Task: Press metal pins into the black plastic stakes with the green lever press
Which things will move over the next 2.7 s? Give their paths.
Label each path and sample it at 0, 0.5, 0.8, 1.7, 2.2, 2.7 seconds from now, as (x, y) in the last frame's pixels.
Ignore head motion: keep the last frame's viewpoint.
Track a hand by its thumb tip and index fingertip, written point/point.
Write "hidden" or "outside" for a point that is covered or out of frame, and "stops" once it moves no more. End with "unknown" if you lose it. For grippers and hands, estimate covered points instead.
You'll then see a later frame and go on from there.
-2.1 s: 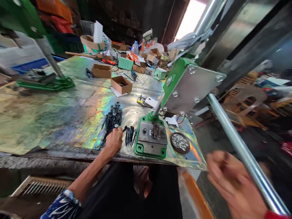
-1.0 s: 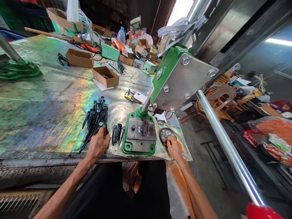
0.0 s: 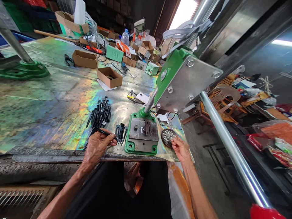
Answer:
black plastic stake: (105, 133) (122, 138) (131, 143) (135, 147) (134, 147) (132, 148)
small metal pin: (173, 140) (181, 143) (175, 144) (149, 152) (147, 151) hidden
left hand: (117, 134)/(112, 135) (133, 141)/(129, 142) (142, 144)/(139, 144) (144, 146)/(141, 148) (142, 145)/(141, 150) (141, 144)/(137, 148)
right hand: (175, 136)/(174, 138) (180, 142)/(182, 141) (175, 145)/(176, 143) (152, 153)/(150, 156) (151, 152)/(149, 156) (146, 151)/(146, 154)

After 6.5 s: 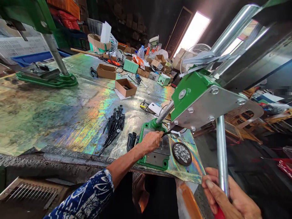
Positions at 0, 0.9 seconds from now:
metal press lever with red grip: (222, 155) (206, 146)
right hand: (203, 176)/(203, 171) (191, 163)/(193, 162)

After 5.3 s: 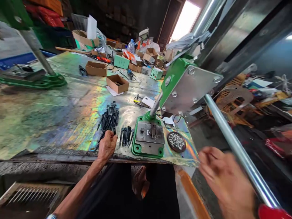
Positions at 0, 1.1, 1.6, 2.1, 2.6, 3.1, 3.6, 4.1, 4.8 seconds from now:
black plastic stake: (114, 131) (111, 139) (109, 137) (144, 147) (144, 150) (139, 149) (136, 149) (136, 149) (139, 145)
small metal pin: hidden hidden hidden hidden (151, 162) (151, 157) (146, 155) (146, 156) (148, 152)
left hand: (116, 136)/(114, 136) (117, 142)/(115, 142) (119, 139)/(114, 139) (152, 153)/(148, 152) (153, 156)/(149, 155) (145, 148)/(142, 150) (142, 146)/(138, 150) (142, 147)/(137, 150) (146, 147)/(146, 148)

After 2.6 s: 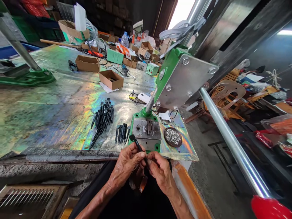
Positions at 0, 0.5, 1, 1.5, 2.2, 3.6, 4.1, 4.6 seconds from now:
metal press lever with red grip: (233, 143) (233, 143) (233, 143) (233, 143) (233, 143) hidden (228, 138) (208, 136)
black plastic stake: (139, 147) (134, 146) (131, 146) (131, 146) (134, 142) (145, 120) (150, 121) (154, 120)
small metal pin: (146, 159) (147, 154) (141, 152) (142, 152) (143, 148) hidden hidden hidden
left hand: (148, 152)/(145, 151) (140, 144)/(138, 147) (137, 143)/(133, 147) (137, 143)/(133, 147) (141, 144)/(141, 145) (148, 123)/(148, 125) (150, 125)/(150, 127) (151, 126)/(152, 124)
right hand: (148, 159)/(147, 162) (149, 152)/(150, 154) (143, 153)/(142, 149) (143, 152)/(142, 148) (144, 147)/(146, 144) unknown

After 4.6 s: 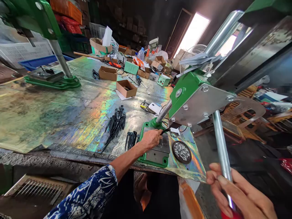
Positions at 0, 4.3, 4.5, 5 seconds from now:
metal press lever with red grip: (224, 158) (256, 173) stops
black plastic stake: hidden (114, 141) (115, 143) (118, 146)
left hand: (161, 137)/(162, 136) (119, 143)/(115, 149) (124, 147)/(118, 150) (127, 151)/(120, 152)
right hand: (216, 180)/(209, 168) (186, 158)/(187, 159) stops

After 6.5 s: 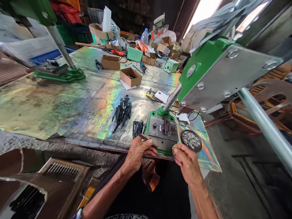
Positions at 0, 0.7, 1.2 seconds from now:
small metal pin: (173, 148) (159, 150) (158, 150)
right hand: (175, 147)/(174, 151) (161, 150)/(160, 155) (158, 150)/(159, 155)

